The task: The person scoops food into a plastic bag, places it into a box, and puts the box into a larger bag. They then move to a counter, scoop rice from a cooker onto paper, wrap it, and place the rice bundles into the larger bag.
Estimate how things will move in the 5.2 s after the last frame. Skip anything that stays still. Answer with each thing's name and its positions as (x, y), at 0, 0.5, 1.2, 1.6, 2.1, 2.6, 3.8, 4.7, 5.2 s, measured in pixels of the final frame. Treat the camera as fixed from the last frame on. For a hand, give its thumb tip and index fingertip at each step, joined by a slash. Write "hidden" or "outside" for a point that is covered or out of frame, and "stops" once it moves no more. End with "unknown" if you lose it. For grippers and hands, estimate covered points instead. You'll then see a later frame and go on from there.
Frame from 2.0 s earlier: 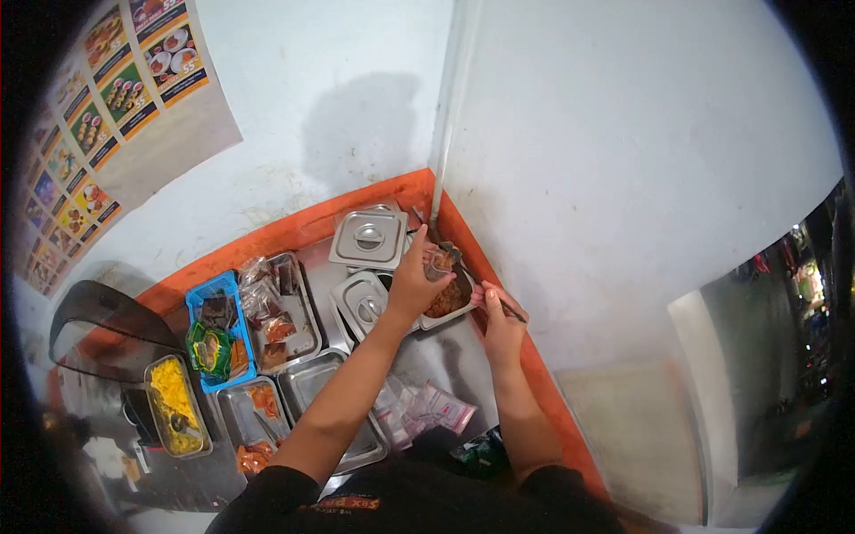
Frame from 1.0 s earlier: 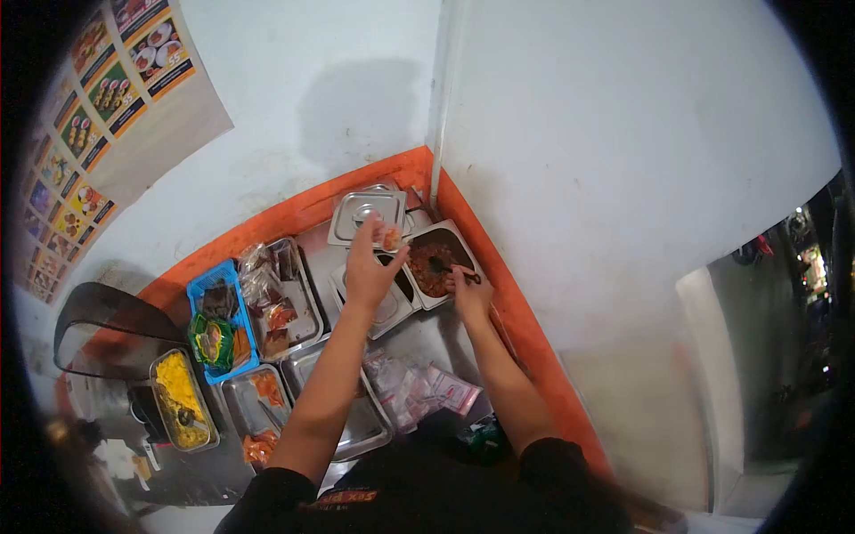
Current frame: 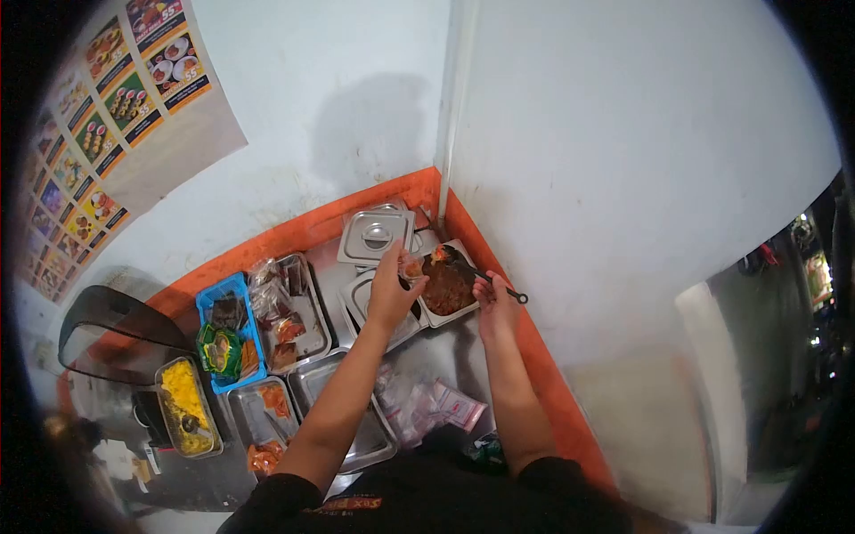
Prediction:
small plastic sauce bag: (412, 268) (433, 257) (428, 262) (440, 333) (335, 443) (208, 533) (100, 485) hidden hidden
left hand: (425, 275)/(398, 237) (448, 271)/(423, 225) (442, 266)/(417, 227) (471, 351)/(429, 292) (303, 428)/(270, 396) (195, 529)/(178, 513) (101, 487)/(99, 485) (96, 461)/(95, 458) (110, 470)/(109, 466)
right hand: (499, 272)/(489, 270) (501, 279)/(493, 273) (480, 289)/(479, 278) (461, 334)/(467, 319) (344, 434)/(343, 428) (208, 521)/(208, 521) (134, 477)/(135, 474) (95, 469)/(92, 462) (109, 461)/(111, 456)

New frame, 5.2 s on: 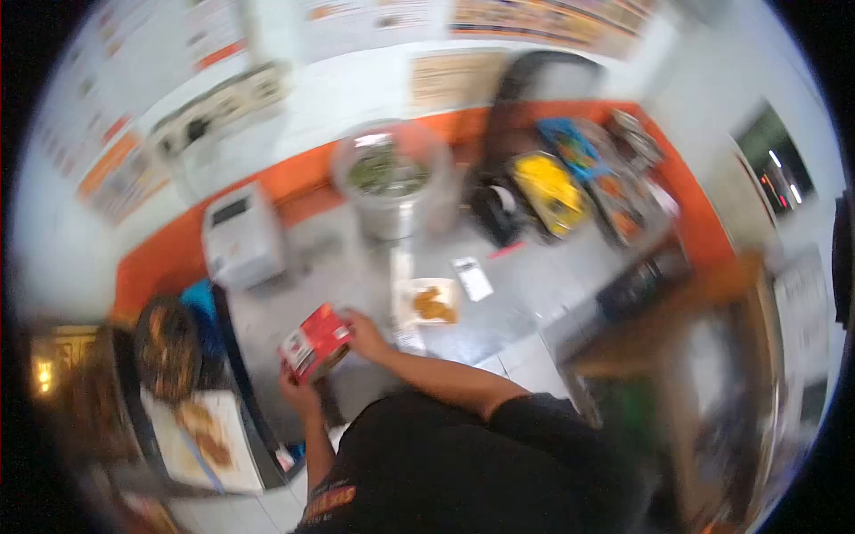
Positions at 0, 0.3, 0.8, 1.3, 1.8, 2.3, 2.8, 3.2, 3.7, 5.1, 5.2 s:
red takeaway box: (315, 343) (324, 354) (325, 354) (327, 356) (340, 352) (335, 354) (332, 340) (395, 262) (423, 272) (517, 289) (517, 289)
left hand: (302, 365)/(293, 362) (291, 366)/(288, 371) (317, 379)/(295, 358) (310, 390)/(301, 364) (353, 378)/(337, 343) (349, 377)/(330, 340) (361, 355)/(324, 316) (430, 285)/(389, 228) (461, 289)/(405, 233) (433, 287)/(427, 291) (433, 296)/(429, 299)
right hand: (335, 327)/(340, 317) (345, 329)/(354, 323) (361, 366)/(350, 336) (370, 376)/(360, 349) (376, 366)/(368, 351) (524, 202)/(533, 196) (525, 230)/(527, 231) (483, 250)/(484, 243) (472, 273)/(482, 263) (447, 298)/(451, 297) (446, 301)/(450, 299)

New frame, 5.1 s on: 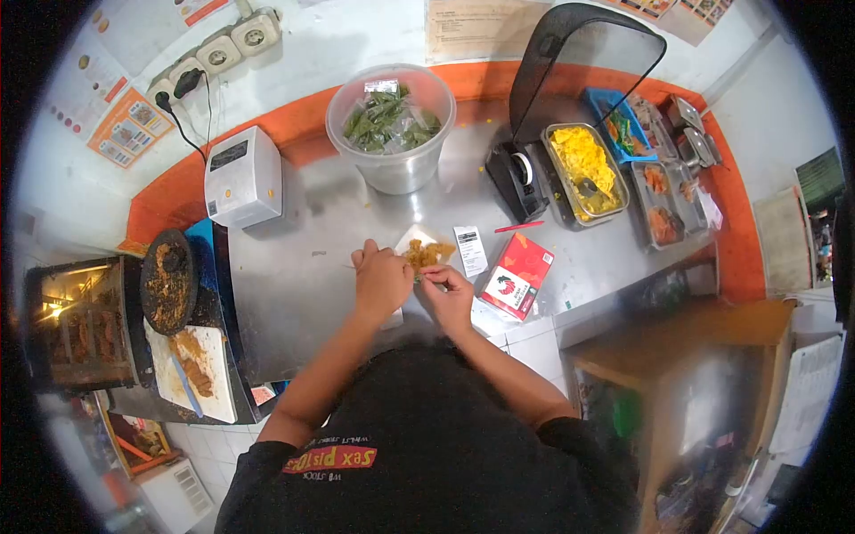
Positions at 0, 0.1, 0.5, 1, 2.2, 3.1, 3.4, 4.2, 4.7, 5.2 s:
small white box with yellow lettering: (422, 255) (418, 252) (419, 250) (427, 257) (391, 233) (376, 245) (369, 243) (389, 279) (392, 283) (386, 287)
left hand: (407, 262)/(402, 264) (409, 270)/(407, 272) (405, 279)/(414, 283) (414, 282)/(415, 275) (390, 229)/(392, 230) (403, 251)/(404, 244) (380, 240)/(386, 241) (364, 266)/(357, 265) (364, 257)/(369, 252) (360, 252)/(366, 257)
right hand: (423, 276)/(428, 276) (423, 279)/(427, 278) (423, 286)/(426, 284) (427, 282)/(429, 275) (412, 260)/(412, 245) (402, 252)/(406, 239) (405, 269)/(402, 245) (392, 267)/(397, 253) (392, 247)/(393, 245) (532, 181)/(541, 175)

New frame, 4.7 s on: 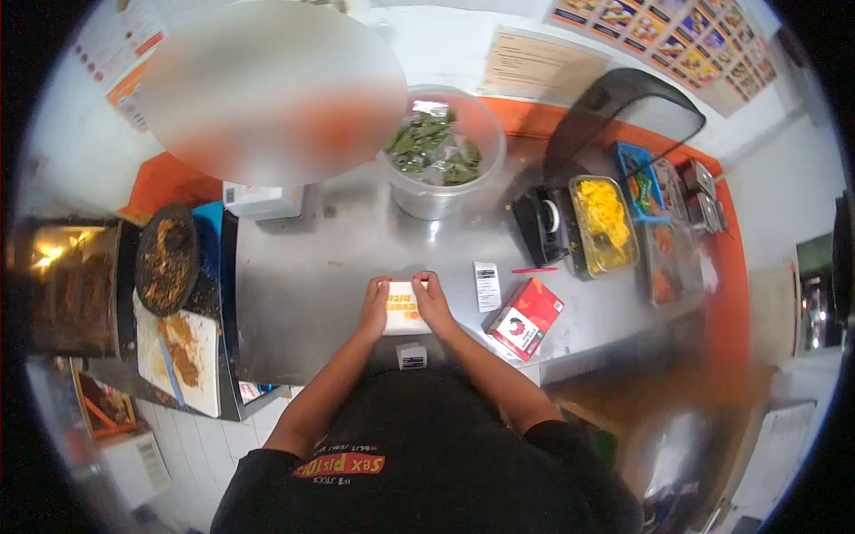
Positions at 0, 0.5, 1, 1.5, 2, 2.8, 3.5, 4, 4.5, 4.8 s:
red takeaway box: (526, 319) (526, 319) (526, 319) (526, 319) (526, 319) (526, 319) (540, 308) (549, 357) (606, 488) (627, 500)
small white box with yellow lettering: (406, 307) (404, 311) (400, 309) (448, 342) (452, 352) (568, 356) (524, 328) (528, 377) (594, 499) (627, 501)
white order receipt: (412, 356) (412, 356) (412, 356) hidden hidden (457, 358) hidden hidden hidden hidden
left hand: (386, 279)/(390, 274) (385, 276)/(389, 281) (380, 275)/(386, 283) (469, 292)/(466, 306) (483, 317)/(477, 323) (459, 349)/(457, 346) (524, 296)/(530, 301) (530, 372)/(533, 367) (598, 498)/(616, 479) (653, 480)/(656, 473)
right hand: (415, 274)/(415, 271) (559, 233)/(569, 228) (562, 257)/(564, 257) (513, 307)/(511, 303) (497, 334)/(488, 333) (583, 367)/(584, 364) (538, 347)/(547, 344) (546, 398)/(552, 380) (602, 508)/(610, 499) (630, 507)/(627, 506)

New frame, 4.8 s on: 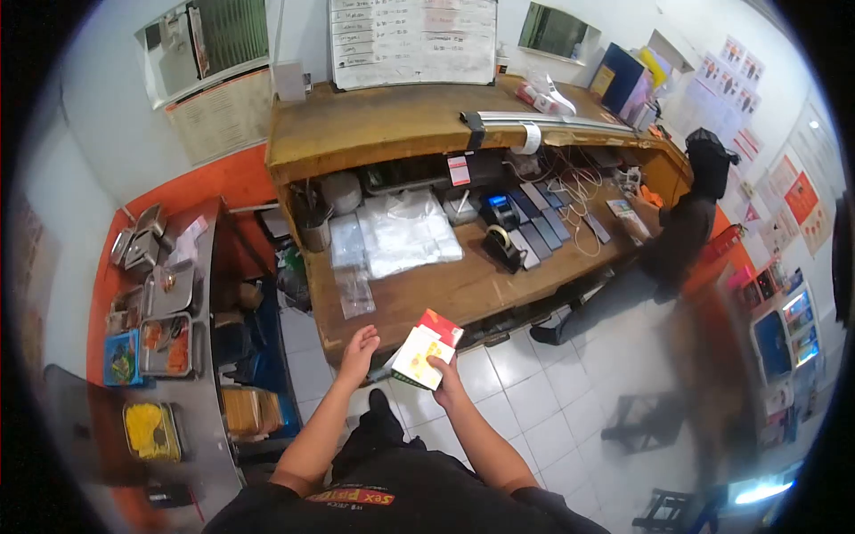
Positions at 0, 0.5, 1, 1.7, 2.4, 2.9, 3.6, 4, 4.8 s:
red takeaway box: (434, 338) (426, 279) stops
small white box with yellow lettering: (421, 359) (410, 290) (418, 286) stops
clear plastic carrier bag: (407, 232) (407, 232) (409, 229) (487, 236) (511, 223) (492, 227) (444, 272) (444, 265) (450, 245)
left hand: (377, 335)/(373, 322) (403, 233)/(406, 229) (404, 218)/(402, 218) (456, 215)/(435, 196) (491, 207)/(497, 213) (473, 226)/(462, 213) (407, 260)/(407, 259) (407, 240)/(406, 245) (468, 236)/(461, 236)
right hand: (428, 356)/(438, 342) (418, 284)/(429, 283) (471, 281)/(472, 285) (495, 224)/(481, 220) (539, 210)/(521, 199) (525, 214)/(505, 207) (467, 187)/(468, 189) (461, 191)/(461, 191) (458, 227)/(460, 229)

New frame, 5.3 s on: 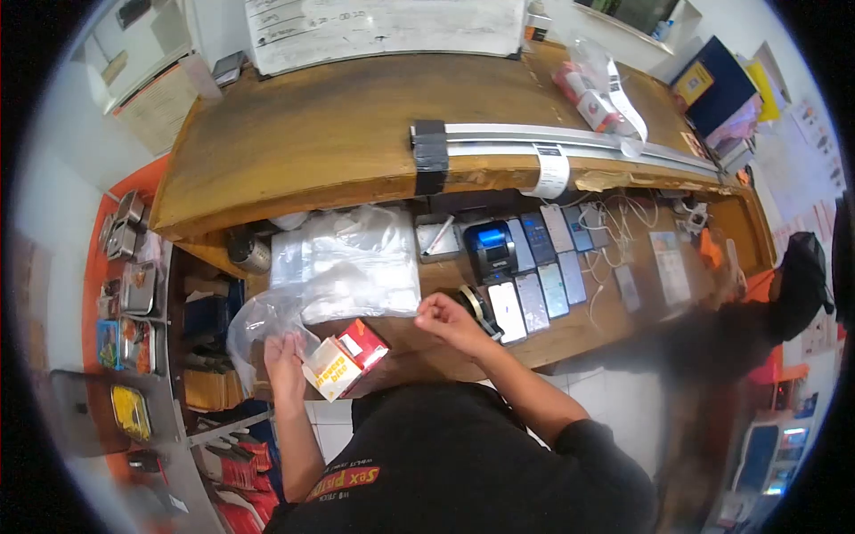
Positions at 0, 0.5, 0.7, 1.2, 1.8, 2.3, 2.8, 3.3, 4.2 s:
clear plastic carrier bag: (278, 320) (380, 343) (377, 342) (421, 315) (397, 310) (408, 314) (414, 312) (375, 335) hidden
left hand: (289, 330)/(283, 330) (361, 342)/(347, 352) (337, 331)/(328, 342) (375, 343)/(362, 346) (310, 313)/(306, 346) (335, 313)/(325, 307) (327, 335)/(322, 332) (306, 369)/(304, 386) (327, 372)/(325, 370)
right hand: (418, 316)/(420, 309) (398, 323)/(396, 323) (422, 314)/(420, 311) (459, 283)/(469, 286) (480, 272)/(494, 295) (476, 288)/(482, 284) (490, 281)/(496, 276) (453, 284)/(456, 281) (351, 324)/(358, 327)

